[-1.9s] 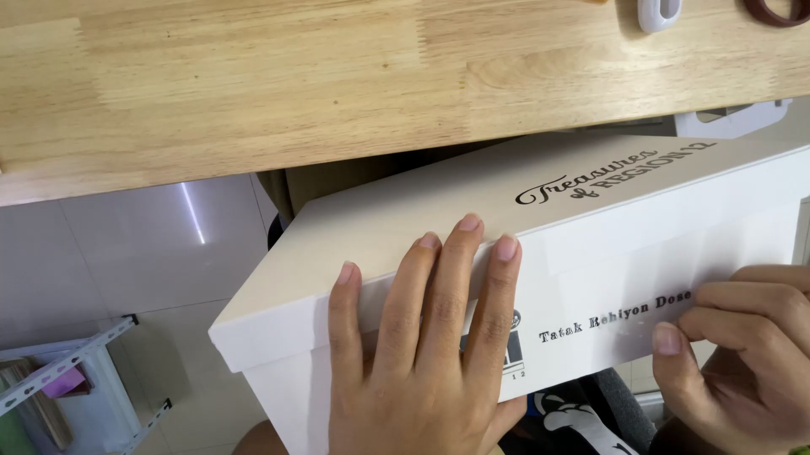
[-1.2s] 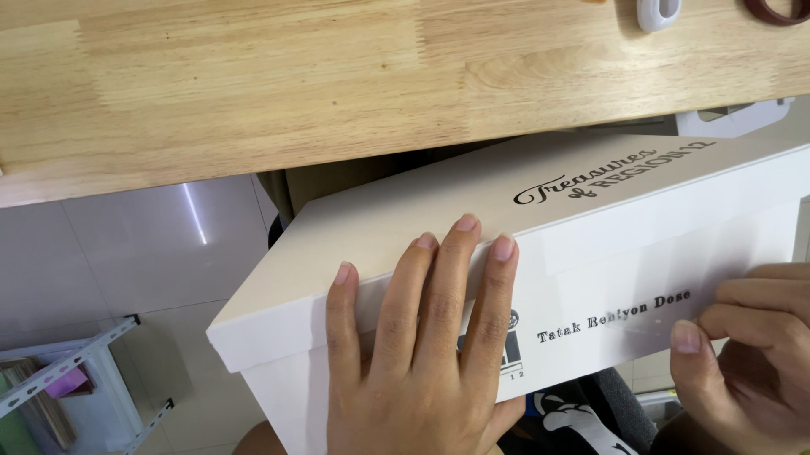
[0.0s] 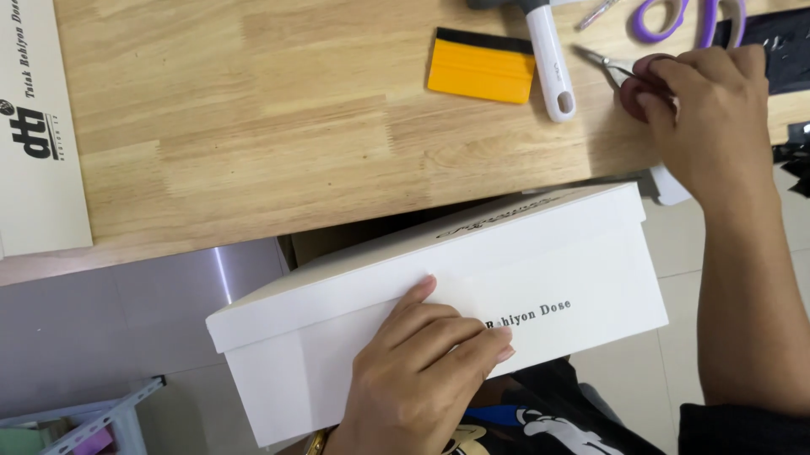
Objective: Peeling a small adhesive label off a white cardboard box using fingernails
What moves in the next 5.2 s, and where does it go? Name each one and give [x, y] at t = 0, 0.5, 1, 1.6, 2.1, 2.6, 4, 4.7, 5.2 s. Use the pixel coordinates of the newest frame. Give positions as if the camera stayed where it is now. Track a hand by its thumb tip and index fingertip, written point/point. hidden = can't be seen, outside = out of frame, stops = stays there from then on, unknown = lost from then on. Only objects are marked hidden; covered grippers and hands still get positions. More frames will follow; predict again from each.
white cardboard box with black lettering: [443, 310] [437, 310] [441, 318] [441, 318] [442, 318] [442, 312] [404, 303] [404, 303] [399, 316]
dark red-handled scissors: [635, 78] [599, 235] [559, 410] [541, 389] [542, 396] hidden [632, 93] stops
left hand: [508, 337]/[501, 341] [503, 322]/[501, 328] [502, 326]/[502, 334] [500, 321]/[503, 334] [509, 328]/[509, 340] [501, 339]/[503, 302] unknown

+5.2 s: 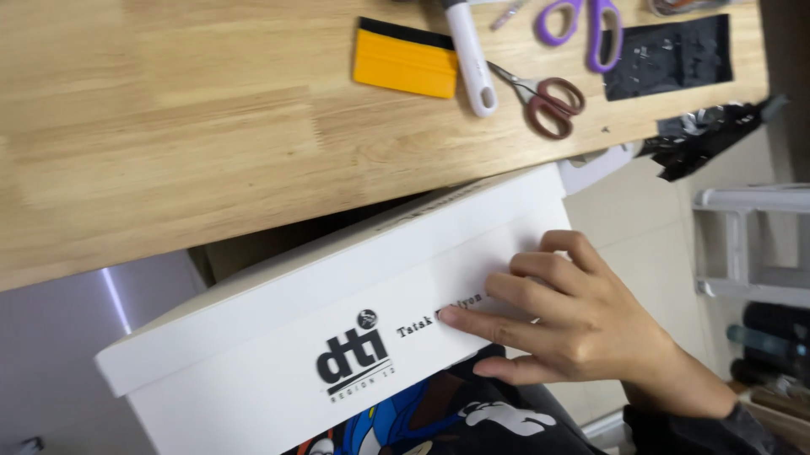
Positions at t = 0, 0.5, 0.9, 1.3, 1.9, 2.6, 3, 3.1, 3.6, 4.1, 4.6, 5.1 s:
white cardboard box with black lettering: [348, 322] [367, 308] [352, 283] [347, 282] [347, 284] [346, 286] [342, 292] stops
right hand: [468, 364]/[446, 306] [581, 264]/[605, 271] [515, 274]/[519, 262] [505, 268]/[507, 257] [509, 277]/[511, 261] [525, 266]/[506, 268] [530, 279]/[505, 269] [531, 280]/[506, 266] [525, 269]/[511, 263] [520, 280]/[499, 271] [523, 272]/[505, 260] [525, 264]/[507, 260]

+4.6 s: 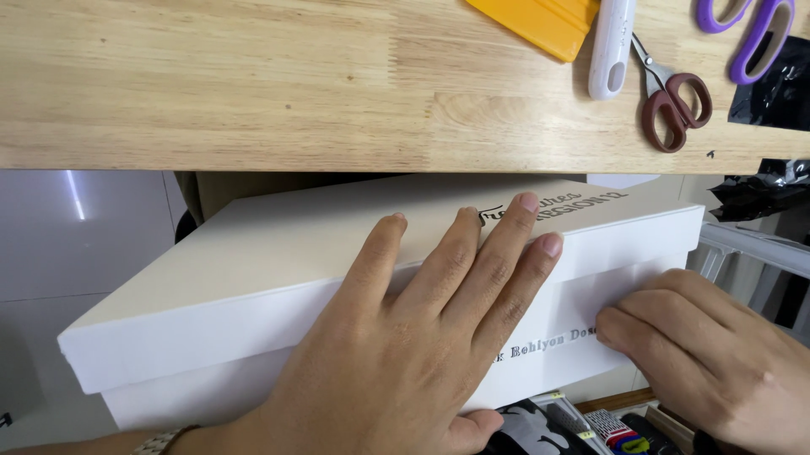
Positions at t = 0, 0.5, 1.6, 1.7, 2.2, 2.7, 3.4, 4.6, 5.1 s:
white cardboard box with black lettering: [399, 313] [400, 314] [419, 321] [423, 319] [393, 330] [401, 320] [413, 309] [426, 297] [428, 295]
left hand: [498, 421]/[556, 237] [497, 417]/[554, 238] outside/[581, 274] outside/[580, 288] outside/[493, 364] [558, 386]/[516, 401] [571, 394]/[509, 379] [531, 378]/[498, 364] [528, 378]/[492, 357]
right hand: [630, 338]/[606, 313] [633, 327]/[608, 314] [725, 323]/[761, 266] [751, 326]/[726, 250] [573, 451]/[602, 323] [568, 429]/[584, 323] [566, 420]/[578, 319] [569, 412]/[578, 314] [568, 410]/[577, 312]

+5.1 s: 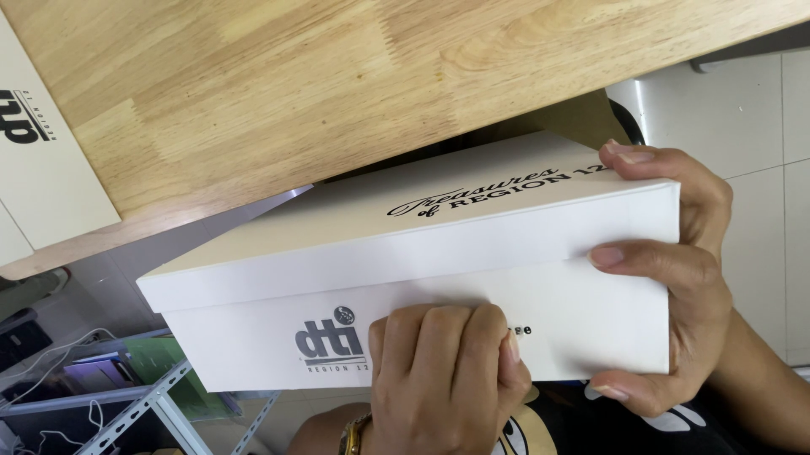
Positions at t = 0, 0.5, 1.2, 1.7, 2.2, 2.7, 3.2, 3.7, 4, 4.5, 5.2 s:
left hand: [507, 341]/[495, 320] [543, 343]/[508, 336] [497, 331]/[501, 338] [542, 340]/[503, 328] [516, 329]/[505, 327] [510, 331]/[503, 322] [506, 333]/[496, 325] [500, 331]/[492, 331] [496, 330]/[490, 329] [482, 329]/[487, 338] [480, 328]/[482, 341]

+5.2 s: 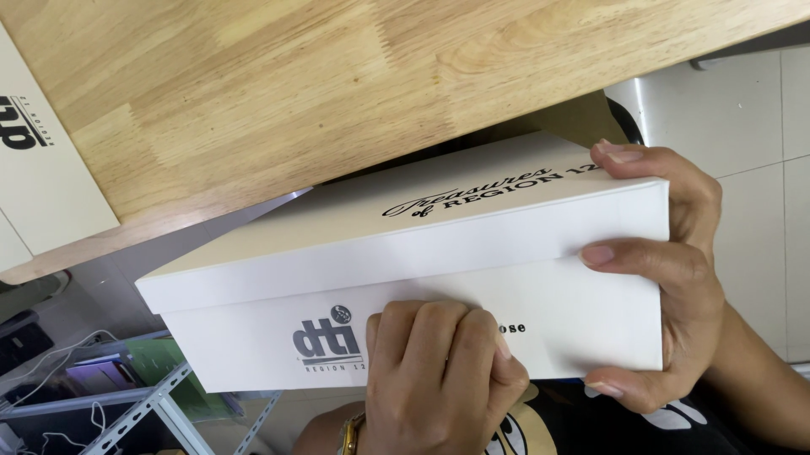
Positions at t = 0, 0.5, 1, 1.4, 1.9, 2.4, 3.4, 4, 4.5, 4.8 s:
left hand: [477, 330]/[479, 343] [470, 333]/[469, 349] [479, 342]/[476, 342] [522, 354]/[482, 342] [481, 337]/[474, 359] [482, 344]/[472, 359] [468, 349]/[463, 359] [463, 350]/[457, 367] [455, 356]/[451, 370] [455, 358]/[451, 366]

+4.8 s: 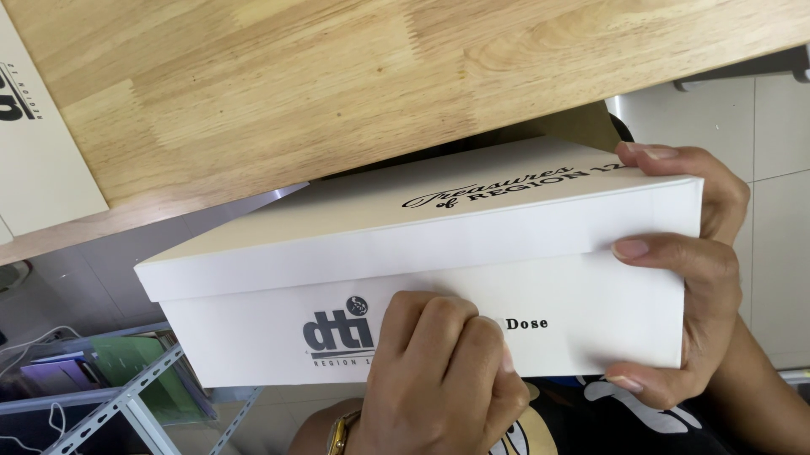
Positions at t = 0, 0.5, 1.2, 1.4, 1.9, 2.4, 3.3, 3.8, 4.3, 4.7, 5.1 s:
left hand: [481, 357]/[479, 364] [481, 355]/[481, 362] [483, 358]/[483, 365] [479, 358]/[481, 367] [475, 357]/[480, 372] [476, 309]/[483, 335] [474, 283]/[481, 320] [479, 281]/[482, 314] [466, 289]/[472, 312] [453, 314]/[467, 319] [452, 336]/[461, 348]
right hand: [625, 364]/[630, 254] [623, 363]/[628, 254] [623, 364]/[629, 255] [623, 364]/[629, 255] [625, 364]/[631, 254] [628, 360]/[635, 250] [631, 356]/[638, 243] stops

